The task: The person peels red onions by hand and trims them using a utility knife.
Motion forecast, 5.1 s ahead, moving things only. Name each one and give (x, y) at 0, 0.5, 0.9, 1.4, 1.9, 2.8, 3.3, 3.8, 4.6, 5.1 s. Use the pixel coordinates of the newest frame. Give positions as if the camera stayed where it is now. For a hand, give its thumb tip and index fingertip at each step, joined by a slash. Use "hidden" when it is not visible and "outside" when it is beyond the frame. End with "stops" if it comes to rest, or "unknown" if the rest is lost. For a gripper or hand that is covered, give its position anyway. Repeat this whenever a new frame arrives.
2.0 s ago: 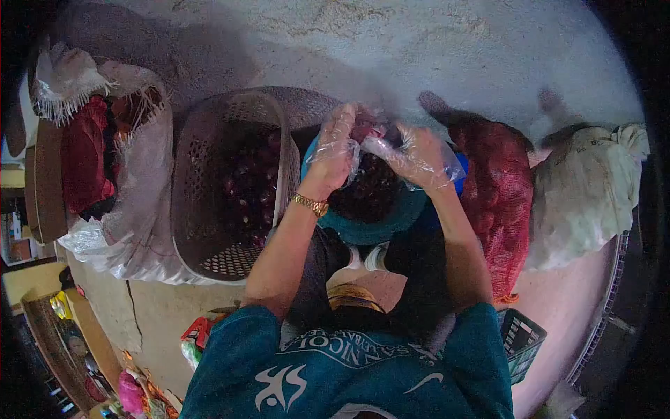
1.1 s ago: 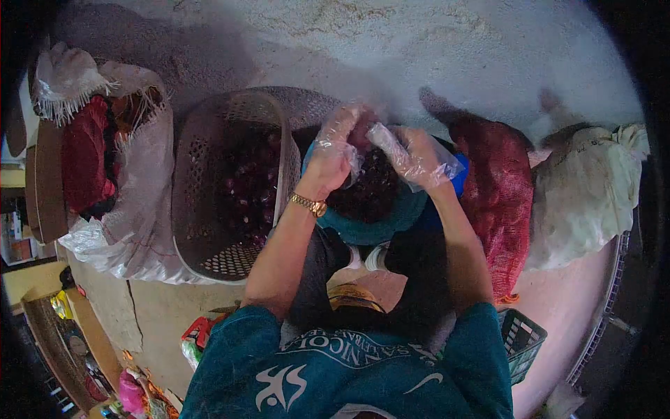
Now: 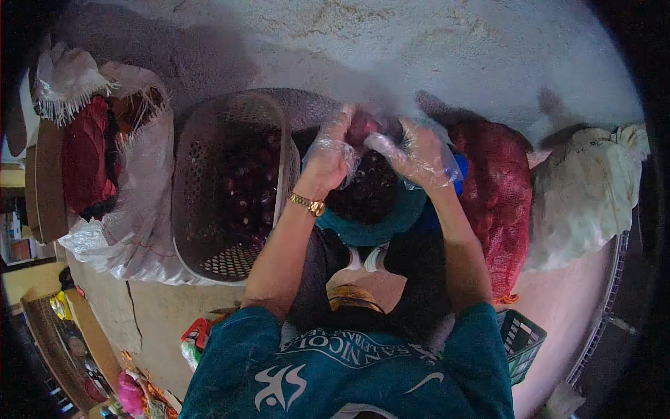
red onion: (362, 127) (365, 132) (356, 119) (370, 132) (366, 130) (369, 134) (366, 131) (343, 123) (366, 132) (368, 132)
utility knife with pink handle: (394, 131) (401, 138) (384, 159) (397, 136) (393, 140) (394, 137) (392, 144) (383, 151) (392, 144) (394, 139)
left hand: (345, 109)/(362, 110) (355, 118)/(369, 111) (339, 105)/(355, 104) (348, 109)/(372, 120) (352, 111)/(369, 121) (354, 112)/(374, 124) (351, 112)/(369, 121) (320, 100)/(344, 110) (347, 108)/(370, 125) (346, 109)/(372, 123)
right hand: (373, 141)/(395, 125) (379, 139)/(385, 134) (366, 172)/(389, 161) (373, 158)/(398, 129) (372, 155)/(393, 136) (369, 157)/(400, 129) (367, 156)/(390, 139) (366, 170)/(389, 149) (367, 155)/(386, 141) (369, 157)/(398, 134)

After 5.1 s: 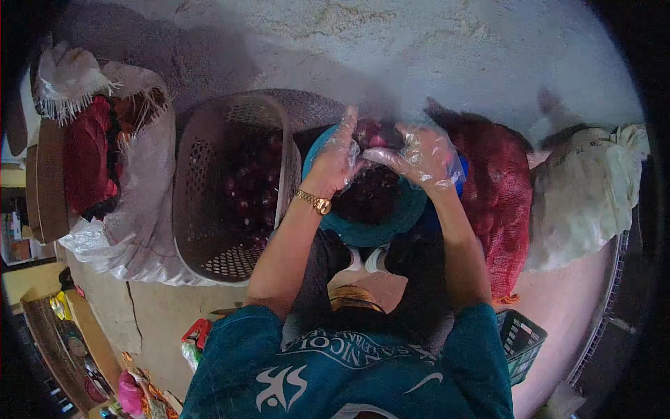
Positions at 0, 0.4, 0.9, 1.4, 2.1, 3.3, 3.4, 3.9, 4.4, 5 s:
red onion: (371, 133) (367, 132) (348, 124) (362, 128) (370, 132) (349, 122) (348, 122) (370, 134) (370, 132) (348, 120)
utility knife with pink handle: (396, 139) (392, 145) (386, 157) (393, 136) (392, 138) (381, 155) (386, 152) (394, 137) (391, 140) (384, 152)
left hand: (349, 109)/(374, 124) (348, 110)/(370, 121) (326, 101)/(357, 113) (348, 112)/(361, 121) (354, 110)/(375, 124) (332, 101)/(351, 107) (330, 101)/(349, 107) (355, 111)/(369, 120) (359, 114)/(372, 121) (326, 100)/(345, 108)
right hand: (371, 158)/(400, 135) (372, 154)/(389, 138) (368, 168)/(387, 158) (370, 158)/(400, 132) (373, 151)/(396, 131) (365, 168)/(392, 158) (365, 161)/(389, 151) (368, 155)/(401, 133) (367, 151)/(390, 134) (366, 167)/(391, 158)

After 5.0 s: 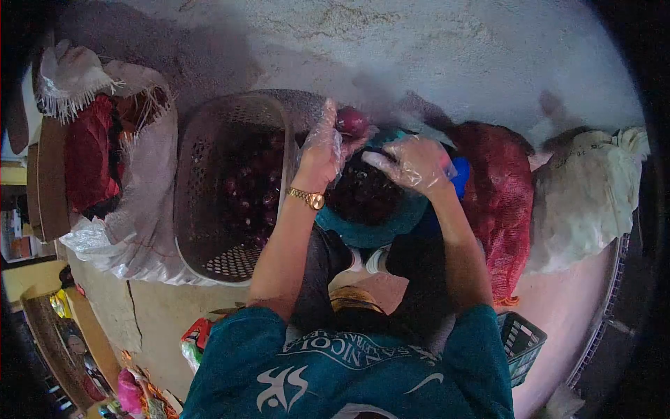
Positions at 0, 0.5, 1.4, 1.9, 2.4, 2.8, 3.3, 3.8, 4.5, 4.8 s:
red onion: (351, 122) (374, 135) (370, 134) (350, 124) (372, 135) (372, 140) (370, 138) (370, 141) (364, 137) (373, 142)
utility knife with pink handle: (386, 154) (399, 138) (394, 148) (385, 155) (398, 136) (395, 139) stops
left hand: (329, 101)/(348, 110) (355, 112)/(375, 128) (355, 113)/(371, 127) (329, 101)/(350, 111) (360, 119)/(371, 123) (365, 120)/(375, 124) (366, 120)/(375, 129) (368, 120)/(377, 125) (361, 118)/(365, 123) (370, 122)/(377, 128)
right hand: (368, 168)/(393, 159) (374, 157)/(407, 132) (369, 157)/(396, 147) (368, 172)/(394, 159) (377, 149)/(407, 128) (371, 158)/(395, 136) (374, 157)/(391, 144) (372, 163)/(395, 136) stops

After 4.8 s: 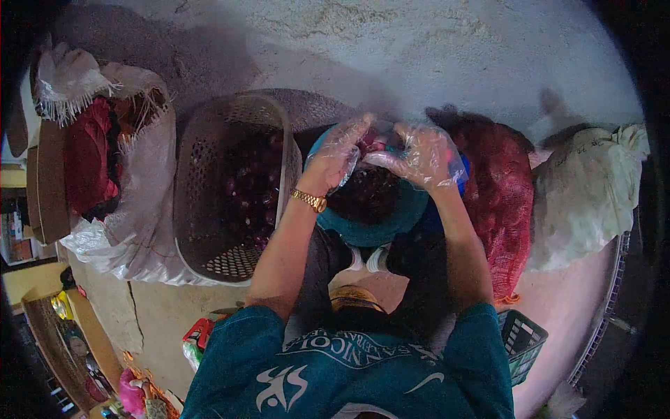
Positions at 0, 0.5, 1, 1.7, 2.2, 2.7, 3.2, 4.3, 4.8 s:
red onion: (372, 140) (368, 139) (367, 140) (369, 140) (371, 146) (370, 143) (358, 137) (368, 141) (367, 135)
left hand: (368, 120)/(375, 127) (368, 121)/(372, 128) (360, 113)/(367, 121) (368, 117)/(371, 127) (371, 120)/(378, 132) (371, 124)/(375, 130) (362, 129)/(356, 118) (364, 116)/(369, 129) (355, 117)/(365, 121)

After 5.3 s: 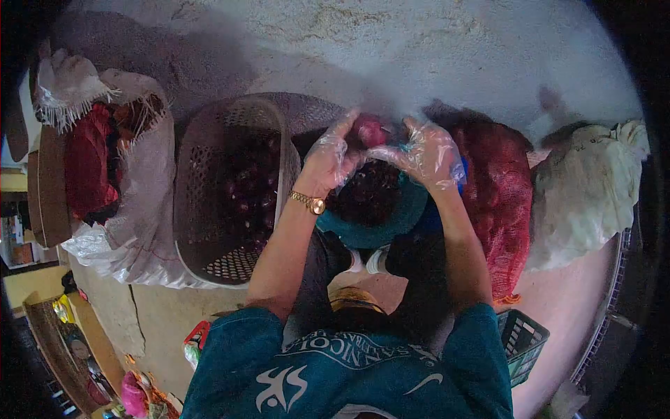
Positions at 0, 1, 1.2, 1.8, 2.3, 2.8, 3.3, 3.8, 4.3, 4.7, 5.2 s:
red onion: (371, 131) (365, 147) (364, 149) (363, 144) (363, 146) (362, 145) (360, 139) (359, 138) (359, 137) (356, 136) (361, 134)
utility knife with pink handle: (398, 133) (391, 146) (390, 148) (390, 149) (390, 144) (389, 144) (390, 145) (390, 139) (389, 139) (387, 143) (388, 135)
left hand: (351, 115)/(364, 116) (359, 117)/(369, 136) (362, 121)/(370, 140) (363, 120)/(372, 136) (362, 122)/(370, 136) (361, 119)/(368, 136) (359, 115)/(370, 129) (351, 112)/(362, 122) (357, 114)/(366, 126) (347, 114)/(361, 126) (349, 116)/(363, 120)
right hand: (376, 153)/(409, 117) (374, 167)/(398, 137) (375, 169)/(397, 140) (374, 166)/(393, 148) (376, 164)/(399, 137) (375, 165)/(398, 142) (376, 157)/(392, 135) (371, 155)/(398, 134) (375, 150)/(397, 135) (373, 153)/(388, 137) (365, 158)/(394, 135)

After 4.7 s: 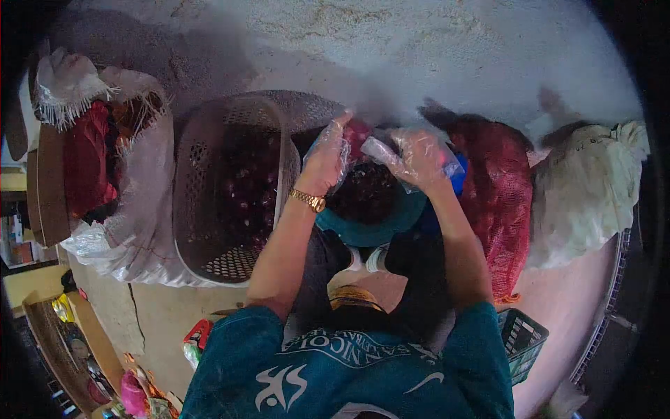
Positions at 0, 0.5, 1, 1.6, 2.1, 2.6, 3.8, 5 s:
utility knife with pink handle: (387, 141) (389, 133) (390, 133) (385, 141) (377, 159) (383, 139) (389, 134) (387, 134)
left hand: (347, 112)/(361, 124) (349, 113)/(363, 118) (340, 117)/(358, 120) (351, 118)/(368, 124) (334, 121)/(341, 117) (329, 109)/(347, 111) (341, 115)/(358, 115) (340, 106)/(356, 112)
right hand: (373, 151)/(389, 135) (365, 156)/(395, 133) (371, 141)/(394, 123) (368, 150)/(384, 140) (368, 170)/(377, 153) (367, 153)/(390, 136) (369, 150)/(390, 131) (368, 158)/(393, 137)

